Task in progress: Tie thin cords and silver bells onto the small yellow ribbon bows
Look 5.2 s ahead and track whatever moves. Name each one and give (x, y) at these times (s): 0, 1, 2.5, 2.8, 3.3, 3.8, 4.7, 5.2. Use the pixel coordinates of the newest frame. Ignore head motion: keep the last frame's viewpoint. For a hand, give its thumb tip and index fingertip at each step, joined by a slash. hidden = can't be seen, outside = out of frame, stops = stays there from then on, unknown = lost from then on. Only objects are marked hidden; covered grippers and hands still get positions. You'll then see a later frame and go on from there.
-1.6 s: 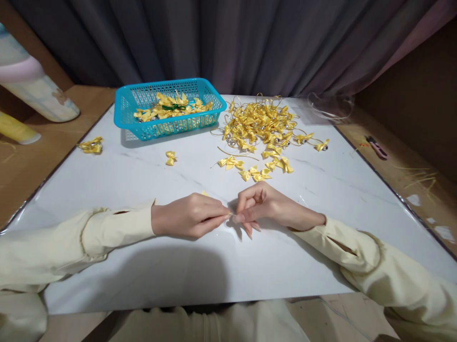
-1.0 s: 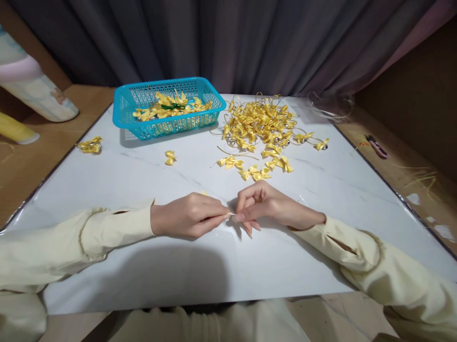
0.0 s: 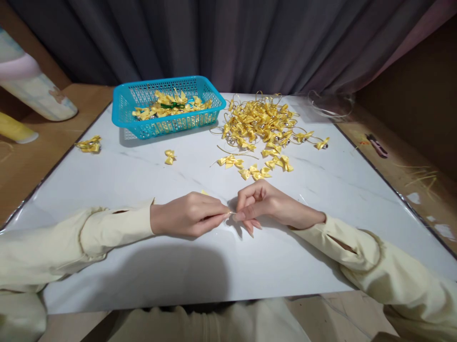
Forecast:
silver sewing needle: (233, 216) (230, 214) (230, 208) (231, 209) (229, 206) (229, 204) stops
left hand: (227, 218)/(226, 223) (227, 220)/(230, 222) (226, 200)/(227, 221) (233, 199)/(230, 220) (226, 200)/(225, 218) (227, 192)/(227, 212) (230, 194)/(227, 211) (229, 190)/(222, 209)
right hand: (235, 219)/(242, 223) (235, 215)/(238, 219) (230, 211)/(239, 216) (231, 209)/(238, 216) (229, 208)/(237, 215) (229, 204)/(236, 213) stops

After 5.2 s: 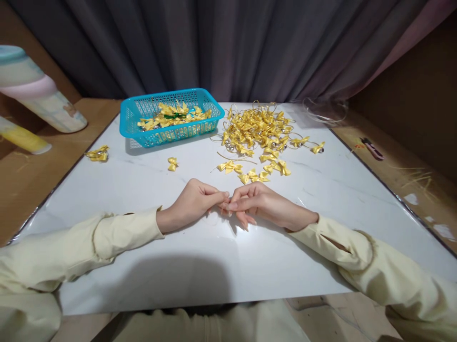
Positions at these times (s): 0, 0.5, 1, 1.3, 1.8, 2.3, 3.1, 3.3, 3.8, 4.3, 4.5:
silver sewing needle: (228, 206) (233, 208) (248, 216) (257, 214) (267, 215) (283, 219) (318, 219) (324, 220) (326, 218) stops
thin yellow thread: hidden (229, 200) (225, 205) (222, 207) (223, 211) (235, 215) (262, 214) (268, 215) stops
left hand: (229, 194)/(223, 212) (226, 182)/(226, 192) unknown
right hand: (228, 207)/(237, 214) (235, 209)/(244, 216) (247, 217)/(260, 224) (258, 217)/(268, 221) (268, 218)/(279, 221) (283, 224)/(296, 226) (318, 223)/(335, 224) (321, 221)/(343, 225) (325, 217)/(344, 222) (328, 221)/(342, 221) (329, 219)/(340, 219)

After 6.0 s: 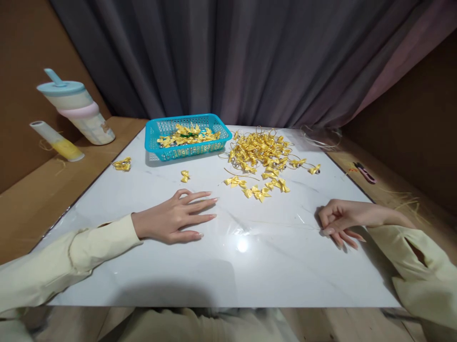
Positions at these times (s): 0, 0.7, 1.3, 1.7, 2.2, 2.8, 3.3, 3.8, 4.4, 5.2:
silver sewing needle: (322, 230) (322, 230) (322, 230) (322, 231) (322, 231) (322, 232) (323, 231) (331, 232) (318, 189) (283, 69)
thin yellow thread: (266, 222) (266, 223) (266, 224) (267, 223) (267, 223) (268, 225) (285, 225) (288, 222) (294, 216) (264, 124)
left hand: (199, 235)/(216, 218) (197, 231)/(214, 218) (204, 236)/(222, 209) (202, 236)/(221, 217) (202, 240)/(222, 217) (204, 233)/(221, 217) (273, 215)/(274, 208) (336, 241)/(322, 233) (343, 191)/(335, 195) (277, 91)/(279, 102)
right hand: (323, 233)/(334, 235) (324, 234)/(334, 235) (324, 234)/(334, 235) (324, 234)/(335, 236) (326, 235)/(334, 236) (326, 235)/(333, 236) (328, 235)/(331, 236) (339, 236)/(334, 237) (367, 158)/(304, 171) (273, 115)/(256, 148)

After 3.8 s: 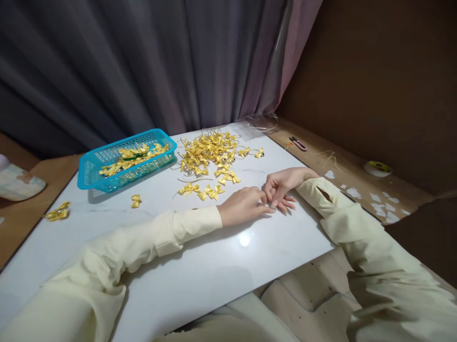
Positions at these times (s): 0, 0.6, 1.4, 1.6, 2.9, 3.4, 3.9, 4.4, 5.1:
silver sewing needle: (271, 206) (236, 175) (140, 89) (126, 80) hidden hidden (69, 250) stops
thin yellow thread: (234, 211) (226, 206) (158, 136) (145, 132) (132, 224) (144, 232) (166, 219) (166, 220) (151, 202)
left hand: (274, 212)/(266, 210) (253, 171)/(250, 176) (138, 109)/(158, 115) (126, 98)/(148, 105) (38, 220)/(45, 227) (104, 245)/(120, 227) (159, 221)/(162, 232) (161, 222)/(158, 231) (149, 197)/(154, 210)
right hand: (275, 207)/(276, 209) (262, 138)/(230, 162) (168, 125)/(168, 157) (155, 127)/(137, 160) (144, 222)/(158, 227) (147, 237)/(157, 240) (171, 224)/(179, 224) (183, 214)/(181, 224) (153, 205)/(168, 220)

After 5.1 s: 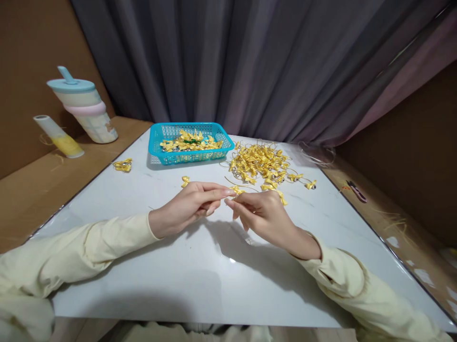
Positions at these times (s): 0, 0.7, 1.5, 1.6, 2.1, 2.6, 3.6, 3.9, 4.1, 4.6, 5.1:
thin yellow thread: (228, 197) (235, 207) (233, 200) (231, 201) (227, 204) (225, 205) (226, 202) (225, 201) (226, 200) (225, 197) (225, 196)
left hand: (233, 192)/(229, 205) (230, 212)/(235, 208) (234, 197)/(230, 204) (233, 199)/(230, 205) (228, 200)/(224, 206) (228, 200)/(224, 207) (225, 200)/(222, 207) (226, 200)/(222, 207) (228, 198)/(223, 206) (228, 195)/(220, 203) (228, 194)/(218, 204)
right hand: (231, 201)/(236, 220) (233, 202)/(242, 215) (232, 203)/(225, 203) (231, 203)/(229, 209) (228, 205)/(229, 212) (225, 205)/(224, 216) (228, 204)/(222, 213) (228, 204)/(222, 212) (228, 203)/(222, 208) (231, 203)/(220, 201) (232, 202)/(220, 201)

